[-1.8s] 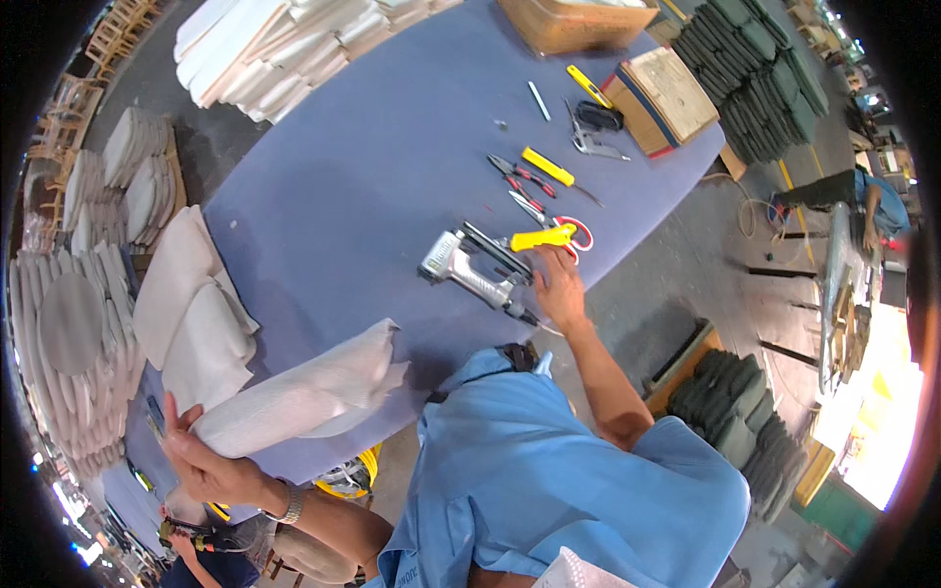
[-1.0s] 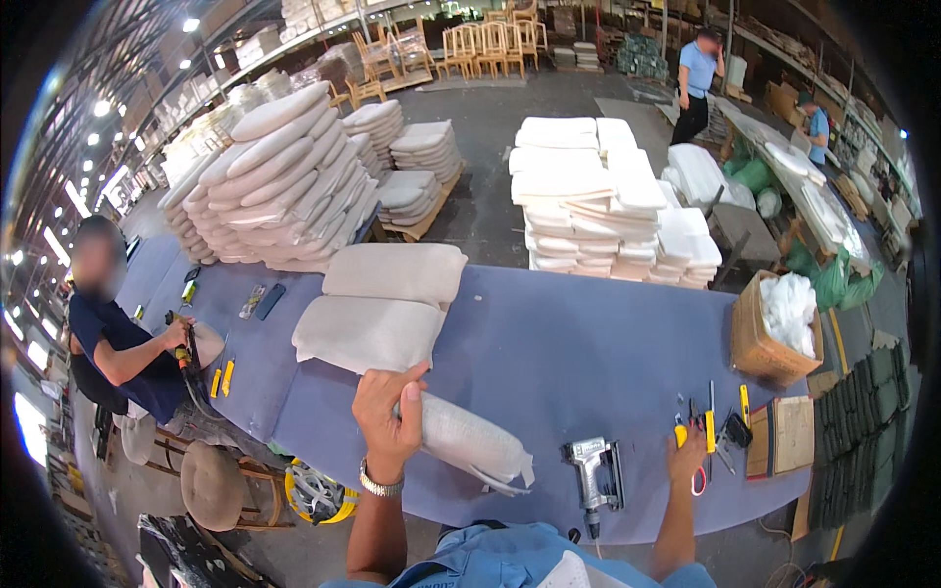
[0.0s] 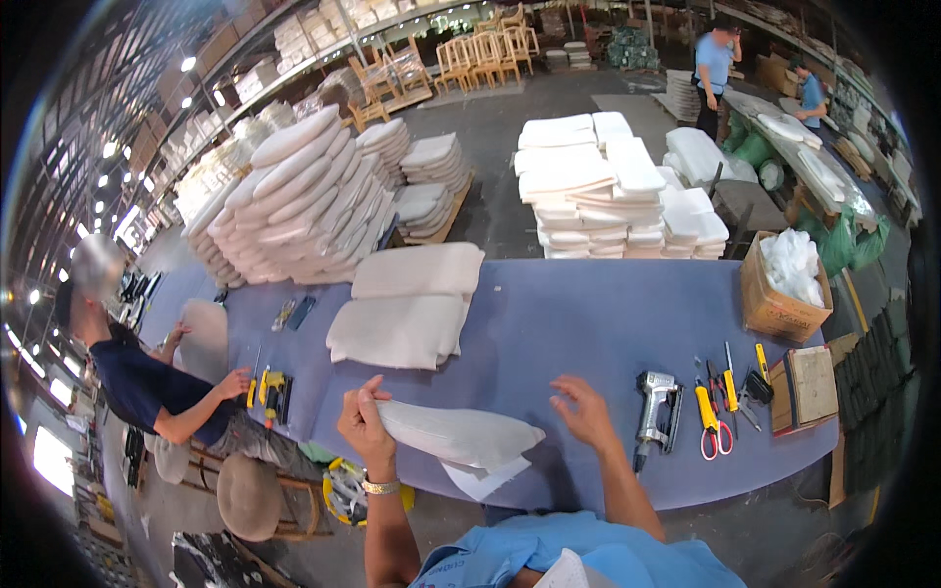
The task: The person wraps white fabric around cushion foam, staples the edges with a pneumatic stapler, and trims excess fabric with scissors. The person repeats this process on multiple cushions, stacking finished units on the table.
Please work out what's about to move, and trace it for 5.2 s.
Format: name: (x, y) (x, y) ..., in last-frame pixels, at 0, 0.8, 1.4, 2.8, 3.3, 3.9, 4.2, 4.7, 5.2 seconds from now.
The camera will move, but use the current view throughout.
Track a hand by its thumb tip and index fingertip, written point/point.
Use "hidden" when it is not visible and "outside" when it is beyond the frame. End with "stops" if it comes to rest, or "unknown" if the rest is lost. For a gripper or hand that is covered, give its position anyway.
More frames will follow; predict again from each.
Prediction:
white fabric-covered cushion: (459, 437) (425, 432) (406, 414) (537, 465) (586, 463) (477, 458) (481, 462) (485, 431) (590, 388)
left hand: (362, 392)/(378, 381) (348, 393)/(367, 381) (344, 349)/(370, 344) (500, 475)/(508, 441) (523, 498)/(528, 472) (443, 470)/(447, 438) (425, 469)/(418, 434) (489, 432)/(502, 407) (568, 426)/(584, 376)
right hand: (553, 402)/(556, 384) (476, 476)/(474, 416) (435, 469)/(466, 442) (586, 476)/(613, 430) (693, 437)/(675, 432) (591, 423)/(593, 417) (526, 438)/(534, 448) (498, 413)/(516, 378) (584, 457)/(613, 406)

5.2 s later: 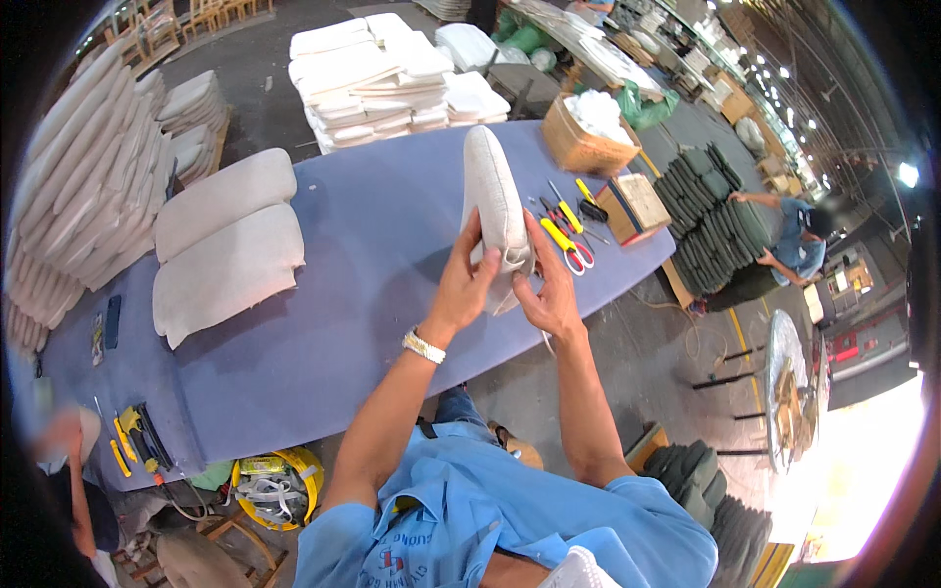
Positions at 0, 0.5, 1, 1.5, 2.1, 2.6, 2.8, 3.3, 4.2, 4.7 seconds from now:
white fabric-covered cushion: (496, 210) (504, 186) (471, 245) (452, 251) (451, 196) (450, 189) (449, 195) (450, 190) (460, 191) (463, 193)
left hand: (495, 250)/(474, 210) (499, 222)/(481, 190) (442, 186)/(437, 186) (423, 167)/(420, 171) (437, 170)/(443, 171) (445, 179)/(453, 192) (416, 151)/(438, 162) (442, 160)/(447, 183) (457, 172)/(455, 163) (464, 178)/(453, 156)
right hand: (519, 276)/(528, 216) (511, 188)/(519, 145) (454, 154)/(453, 153) (423, 165)/(423, 168) (453, 163)/(451, 173) (462, 168)/(456, 183) (464, 167)/(459, 180) (456, 152)/(454, 166) (481, 179)/(476, 189) (518, 276)/(523, 259)

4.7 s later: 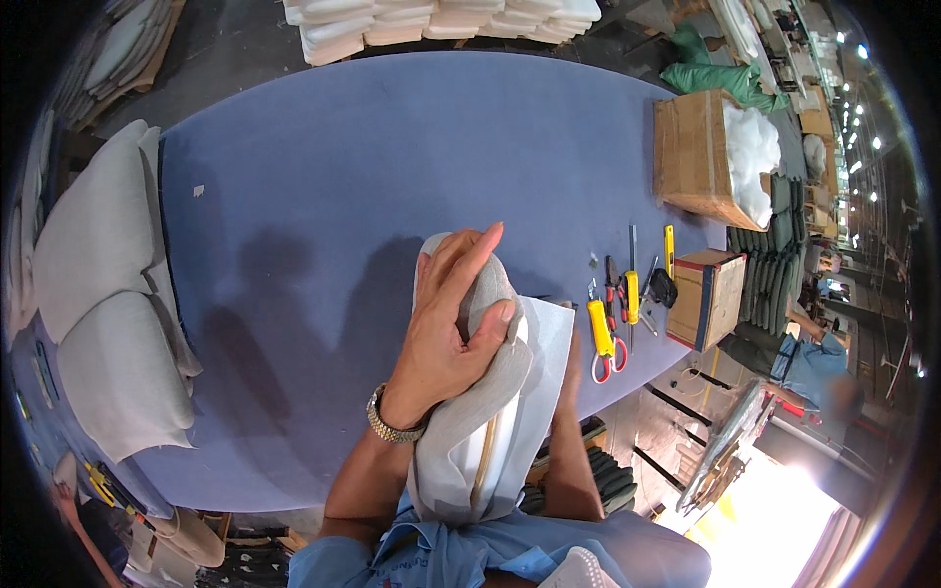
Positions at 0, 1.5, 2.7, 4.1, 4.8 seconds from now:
white fabric-covered cushion: (482, 390) (472, 386) (477, 387) (536, 512) (423, 587)
silver pneumatic stapler: hidden (577, 324) (576, 315) (516, 364) (516, 364)
left hand: (502, 309)/(497, 233) (502, 209)/(519, 234) (504, 198)/(500, 243) (733, 449)/(649, 424) outside
right hand: (527, 352)/(546, 323) (585, 393)/(532, 268) (577, 357)/(527, 255) (610, 503)/(674, 443) outside/(487, 561)

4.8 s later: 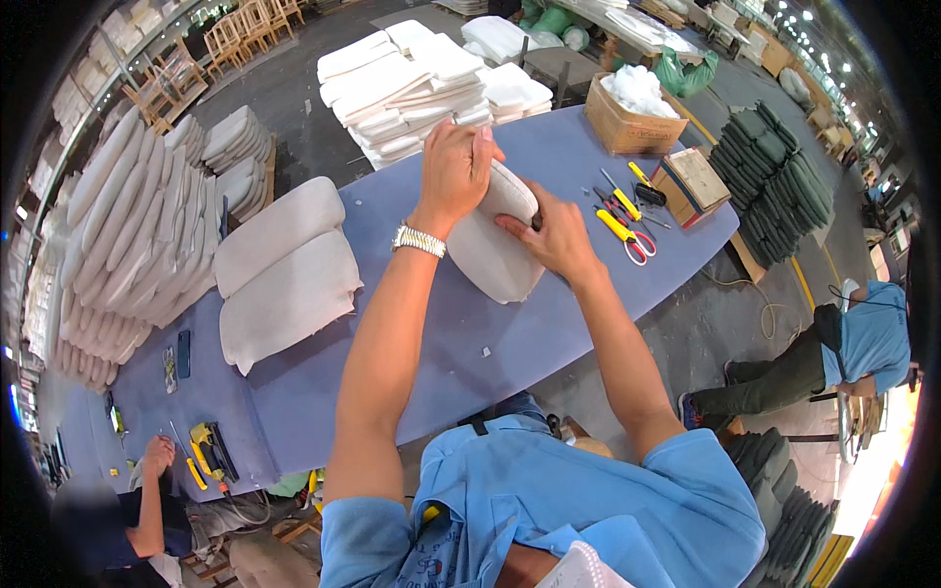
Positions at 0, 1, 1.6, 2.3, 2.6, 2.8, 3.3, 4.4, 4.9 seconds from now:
white fabric-covered cushion: (494, 238) (486, 405) (459, 401) (457, 398) (461, 265) (471, 220) (453, 263) (303, 336) (332, 291)
left hand: (485, 131)/(495, 155) (497, 297)/(494, 307) (506, 376)/(501, 331) (511, 373)/(511, 346) (514, 319)/(531, 292) (531, 308)/(534, 272) (399, 232)/(385, 202) (204, 280)/(208, 338) (230, 222)/(255, 222)
right hand: (495, 222)/(510, 183) (499, 333)/(504, 314) (522, 323)/(510, 314) (517, 316)/(512, 314) (547, 262)/(549, 195) (551, 234)/(570, 161) (501, 261)/(478, 200) (352, 185)/(344, 209) (399, 150)/(391, 198)

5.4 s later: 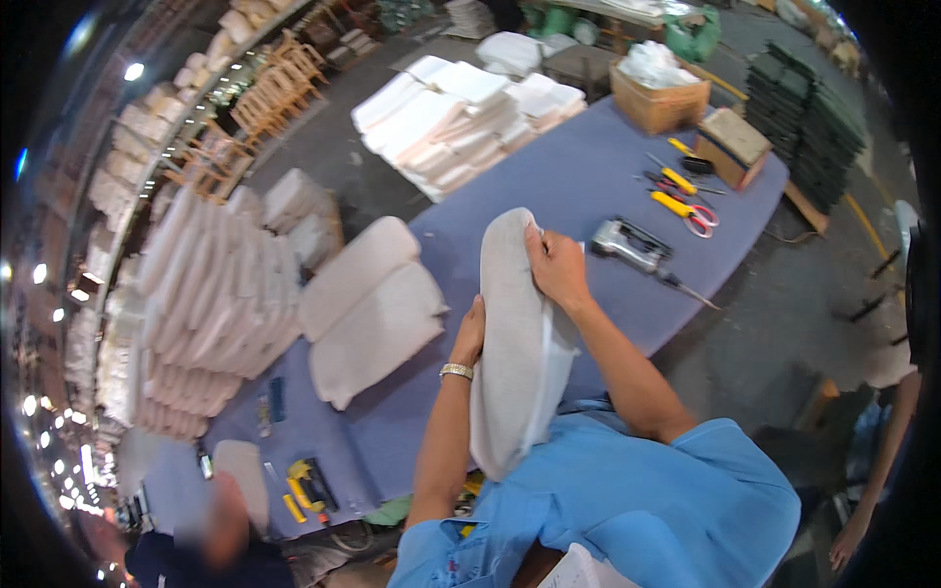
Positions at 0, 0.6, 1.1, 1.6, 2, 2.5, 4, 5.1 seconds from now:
white fabric-covered cushion: (518, 345) (574, 367) (562, 359) (563, 377) (558, 364) (498, 292) (505, 282) (493, 422)
left hand: (478, 294)/(493, 303) (611, 329)/(599, 284) (608, 324)/(606, 287) (616, 337)/(611, 316) (518, 328)/(506, 333) (424, 271)/(413, 285) (536, 263)/(471, 234) (427, 494)/(435, 490)
right hand: (527, 230)/(538, 257) (615, 290)/(608, 308) (622, 292)/(609, 302) (653, 334)/(635, 336) (633, 307)/(615, 305) (595, 218)/(564, 216) (514, 259)/(526, 270) (526, 318)/(509, 333)

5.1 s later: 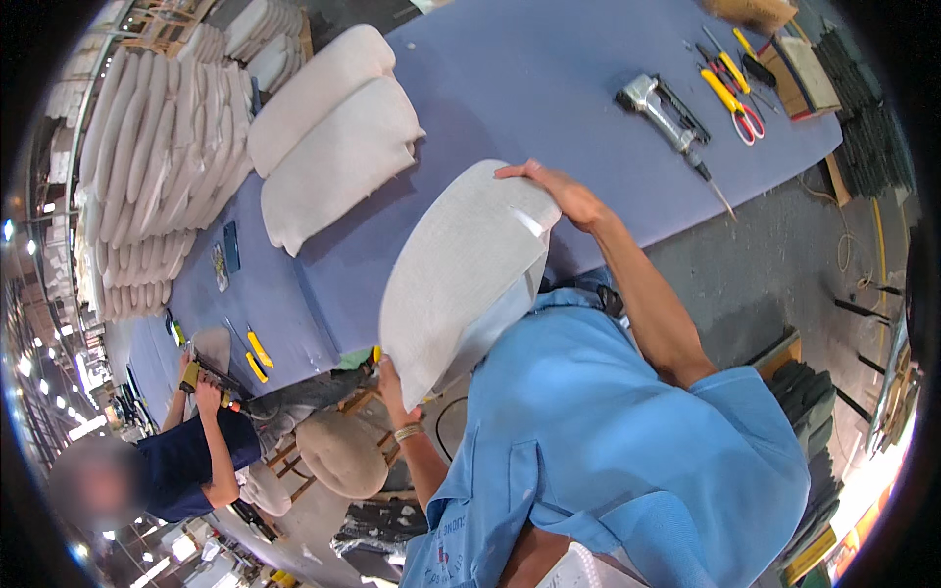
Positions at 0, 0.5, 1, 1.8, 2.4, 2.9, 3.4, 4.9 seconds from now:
white fabric-covered cushion: (465, 279) (505, 177) (549, 150) (544, 127) (552, 74) (549, 67) (555, 70) (561, 54)
left hand: (385, 355)/(395, 347) (480, 253)/(499, 253) (513, 138)/(515, 144) (509, 102)/(503, 117) (525, 36)/(516, 13) (526, 25)/(532, 15) (532, 30)/(539, 15) (546, 24)/(559, 37)
right hand: (525, 162)/(498, 174) (541, 17)/(531, 32) (529, 85)/(559, 44) (547, 72)/(548, 62) (547, 19)/(550, 37) (539, 25)/(541, 38) (550, 31)/(550, 38) (561, 64)/(568, 54)

